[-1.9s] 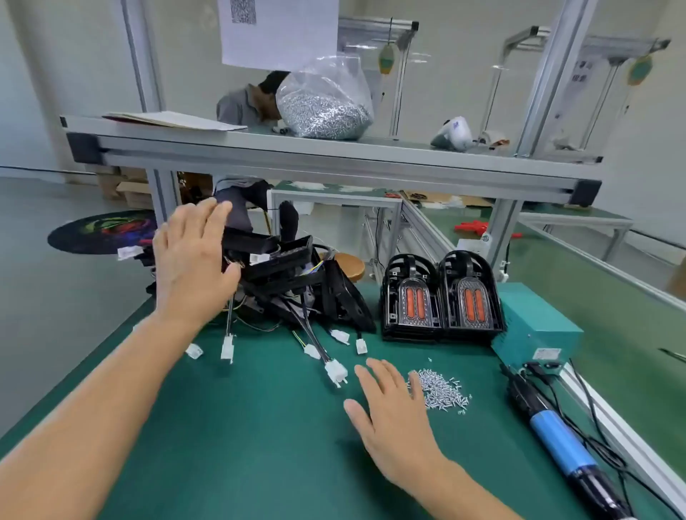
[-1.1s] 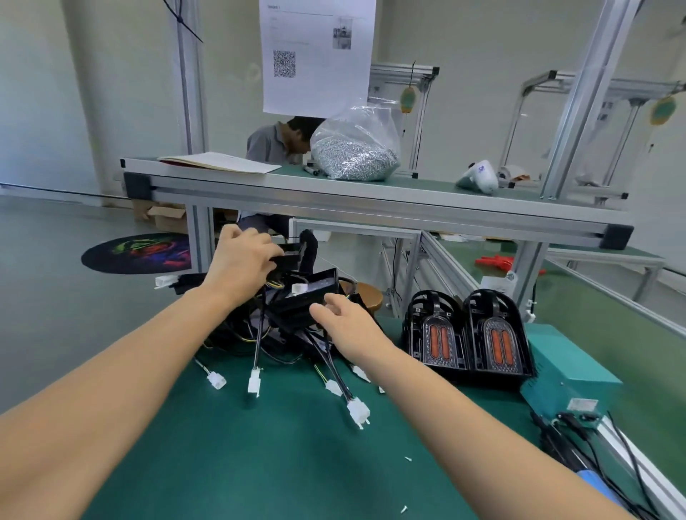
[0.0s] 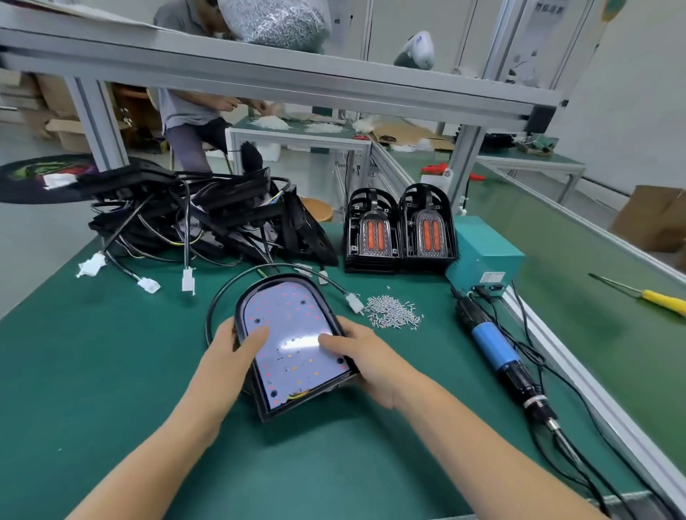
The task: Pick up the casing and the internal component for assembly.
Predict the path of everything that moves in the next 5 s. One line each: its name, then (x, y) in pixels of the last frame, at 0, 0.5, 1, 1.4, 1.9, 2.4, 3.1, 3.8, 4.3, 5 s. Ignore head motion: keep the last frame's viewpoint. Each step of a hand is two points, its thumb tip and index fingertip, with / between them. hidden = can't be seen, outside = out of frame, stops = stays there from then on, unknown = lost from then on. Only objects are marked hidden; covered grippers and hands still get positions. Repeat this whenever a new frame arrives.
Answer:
black casing with LED board and cable: (295, 343) (280, 360) (282, 353) (285, 354) (285, 346) (283, 347) (278, 354) (270, 351) (246, 341) (246, 341)
black insert with orange reflector strips: (429, 227) (429, 227) (426, 219) (419, 205) (289, 330) (280, 335) (281, 348) (273, 346) (242, 334) (242, 334)
blue and black electric screwdriver: (494, 345) (494, 345) (494, 345) (494, 345) (494, 345) (494, 345) (494, 345) (494, 345) (483, 333) (491, 321)
left hand: (266, 325)/(267, 315) (223, 353)/(210, 313) (225, 344)/(213, 313) (224, 341)/(214, 313) (197, 321)/(224, 329) (216, 316)/(230, 312) (224, 315)/(236, 310) (217, 296)/(224, 304) (248, 287)/(261, 288) (312, 336)/(321, 341)
right hand: (317, 344)/(311, 345) (367, 282)/(357, 288) (405, 234)/(418, 234) (413, 224)/(417, 235) (293, 411)/(299, 397) (256, 375)/(273, 380) (317, 315)/(319, 341) (321, 308)/(331, 331) (467, 335)/(481, 318) (472, 330)/(483, 334)

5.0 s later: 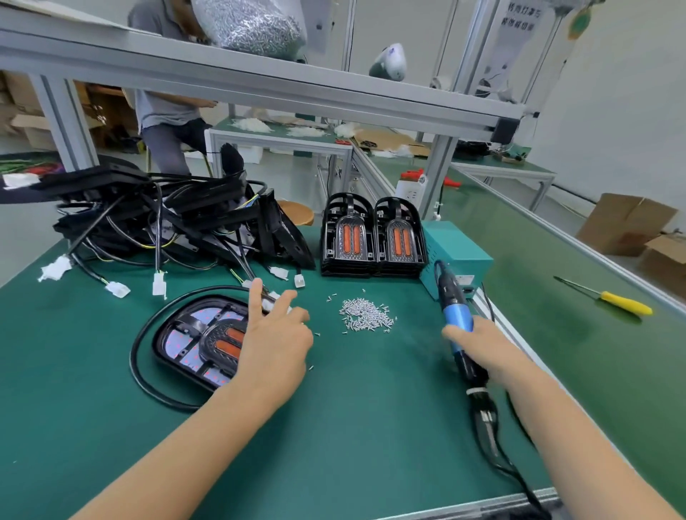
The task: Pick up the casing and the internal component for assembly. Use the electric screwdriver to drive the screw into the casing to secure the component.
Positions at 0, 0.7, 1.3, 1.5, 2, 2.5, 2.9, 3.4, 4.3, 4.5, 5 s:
blue and black electric screwdriver: (459, 322) (443, 282) (412, 235) (401, 222) (386, 217) (388, 216) (390, 216) (383, 217) (381, 236) (373, 233) (361, 229)
small silver screw: hidden hidden (296, 312) (286, 309) (287, 304) (291, 307) (289, 305) (286, 307) (273, 301) stops
left hand: (285, 339)/(294, 344) (310, 371)/(317, 370) (292, 320)/(299, 309) (281, 312)/(288, 308) (284, 308)/(288, 306) (290, 312)/(295, 310) (288, 308)/(294, 313) (287, 311)/(293, 309) (268, 307)/(275, 306) (269, 307)/(276, 298) (274, 308)/(275, 301)
right hand: (442, 331)/(452, 334) (404, 278)/(423, 264) (402, 207)/(410, 205) (402, 196)/(410, 199) (397, 192)/(407, 195) (397, 194)/(408, 192) (397, 195)/(407, 187) (393, 199)/(403, 189) (376, 216)/(405, 192) (372, 215)/(404, 189) (364, 215)/(396, 180)

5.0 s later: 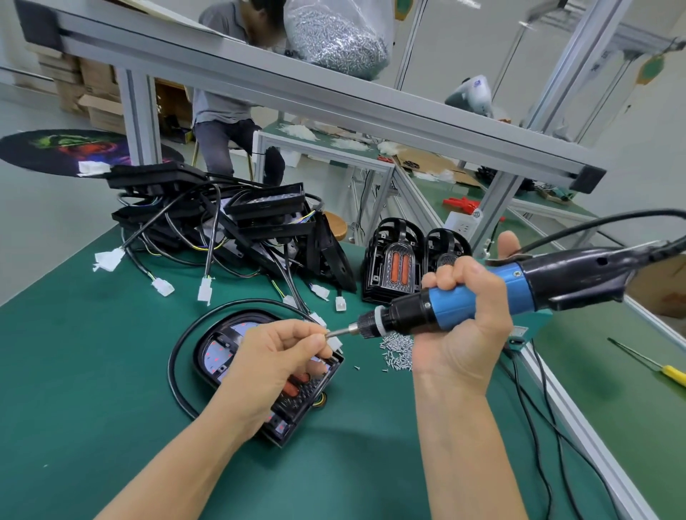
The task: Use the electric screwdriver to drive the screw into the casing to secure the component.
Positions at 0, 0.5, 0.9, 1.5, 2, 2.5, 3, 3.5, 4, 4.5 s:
blue and black electric screwdriver: (480, 297) (451, 293) (428, 301) (404, 300) (403, 303) (397, 302) (389, 296) (390, 300) (383, 303) (374, 315)
small silver screw: (326, 336) (320, 345) (318, 361) (316, 360) (315, 360) (321, 361) (321, 359) (321, 361) (326, 362) hidden
left hand: (329, 342)/(332, 336) (259, 337)/(238, 294) (260, 355)/(188, 314) (257, 353)/(207, 314) (257, 359)/(213, 320) (264, 356)/(220, 310) (264, 355)/(221, 315) (263, 357)/(226, 323) (261, 356)/(234, 322) (269, 357)/(242, 324)
right hand: (454, 265)/(495, 231) (426, 266)/(460, 232) (404, 279)/(432, 243) (375, 278)/(402, 238) (376, 285)/(399, 243) (366, 287)/(383, 243) (358, 280)/(380, 262) (365, 289)/(383, 276) (354, 292)/(373, 283) (342, 302)/(358, 280)

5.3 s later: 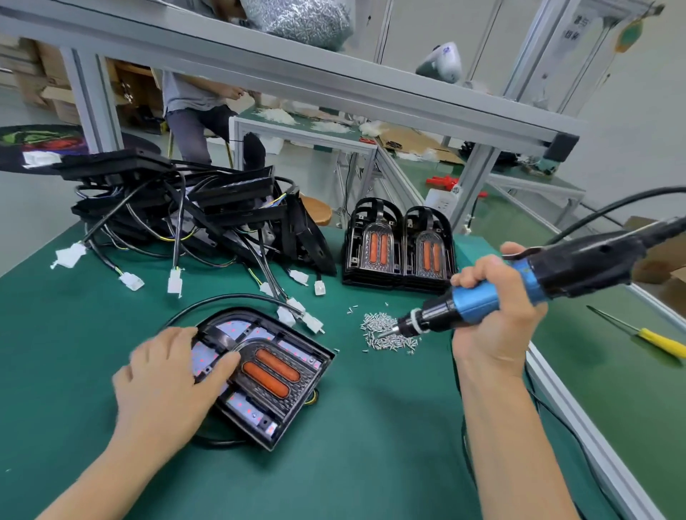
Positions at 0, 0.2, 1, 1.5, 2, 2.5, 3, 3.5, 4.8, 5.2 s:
black casing with LED board and cable: (260, 372) (255, 374) (255, 374) (255, 374) (255, 374) (255, 374) (255, 374) (255, 374) (278, 377) (277, 378)
black insert with orange reflector strips: (266, 369) (263, 372) (263, 372) (263, 372) (263, 372) (263, 372) (263, 372) (263, 372) (283, 373) (282, 373)
blue and black electric screwdriver: (497, 292) (501, 300) (489, 310) (501, 311) (514, 285) (457, 263) (445, 263) (398, 256) (332, 257) (320, 261)
small silver screw: hidden hidden hidden hidden (323, 316) (282, 320) (275, 316) (233, 305) (248, 324) (247, 328)
left hand: (230, 356)/(196, 329) (284, 307)/(278, 301) (331, 342)/(338, 344) (336, 339)/(334, 333) (324, 330)/(324, 321) (280, 327)/(288, 331) (270, 321)/(282, 318) (214, 300)/(214, 271) (265, 316)/(266, 311) (261, 321)/(260, 317)
right hand: (476, 263)/(501, 252) (482, 271)/(508, 261) (470, 279)/(493, 271) (481, 278)/(508, 270) (497, 249)/(517, 237) (440, 224)/(459, 208) (427, 226)/(445, 211) (380, 224)/(402, 210) (310, 238)/(322, 220) (293, 240)/(309, 222)

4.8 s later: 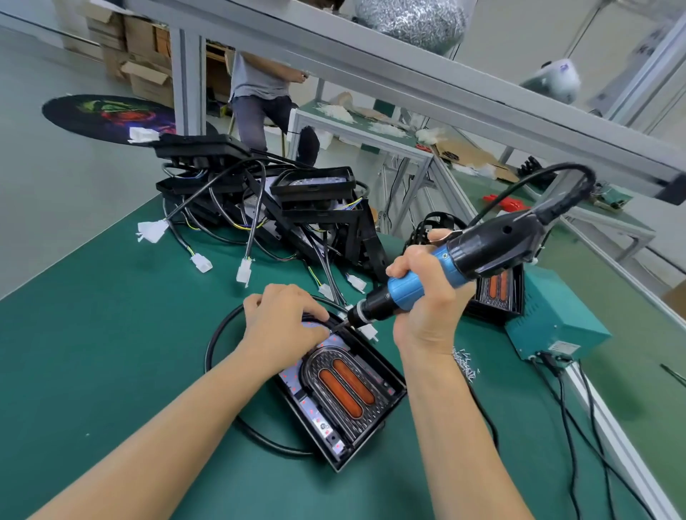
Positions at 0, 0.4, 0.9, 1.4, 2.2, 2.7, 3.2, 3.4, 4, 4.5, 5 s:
black insert with orange reflector strips: (341, 384) (342, 383) (342, 382) (343, 381) (349, 375) (345, 384) (365, 386) stops
blue and black electric screwdriver: (427, 279) (410, 280) (407, 278) (399, 276) (387, 285) (461, 301) (626, 354) (617, 363) (634, 380) (674, 378) (610, 355)
small silver screw: hidden hidden hidden hidden hidden hidden hidden hidden hidden (422, 364) (388, 375)
left hand: (329, 322)/(331, 316) (325, 326)/(323, 320) (323, 329)/(323, 322) (323, 327)/(324, 316) (328, 324)/(325, 298) (316, 333)/(316, 317) (363, 315)/(368, 312) (422, 349)/(429, 352) (414, 351)/(426, 359) (426, 377)/(425, 365) (385, 385)/(401, 374)
right hand: (403, 254)/(423, 238) (385, 254)/(406, 237) (382, 254)/(403, 240) (371, 252)/(386, 254) (355, 268)/(373, 261) (442, 272)/(471, 260) (605, 318)/(643, 308) (597, 327)/(632, 320) (615, 339)/(648, 333) (663, 335)/(684, 324) (596, 310)/(612, 296)

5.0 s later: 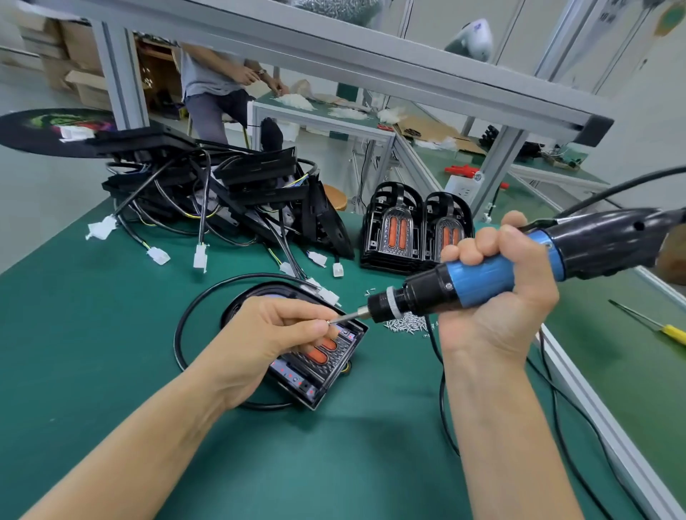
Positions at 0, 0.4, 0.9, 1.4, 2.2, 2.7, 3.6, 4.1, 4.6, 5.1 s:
blue and black electric screwdriver: (504, 270) (468, 283) (407, 314) (414, 313) (511, 293) (512, 291) (444, 250) (369, 253) (317, 265) (311, 263)
small silver screw: (329, 323) (311, 347) (299, 387) (303, 383) hidden hidden hidden hidden hidden hidden
small silver screw: hidden hidden hidden hidden hidden (398, 301) (290, 308) (244, 323) (230, 338) (231, 332)
left hand: (326, 332)/(341, 321) (303, 345)/(319, 345) (294, 365)/(303, 364) (300, 356)/(313, 359) (370, 315)/(379, 319) (392, 302)/(399, 299) (287, 315)/(295, 314) (231, 317)/(239, 320) (233, 320)/(239, 322) (234, 324)/(239, 326)
right hand: (488, 232)/(502, 219) (446, 251)/(461, 230) (378, 290)/(400, 271) (388, 285)/(409, 263) (496, 261)/(520, 258) (495, 259)/(518, 256) (431, 212)/(446, 204) (344, 227)/(365, 211) (292, 242)/(308, 231) (285, 235)/(297, 234)

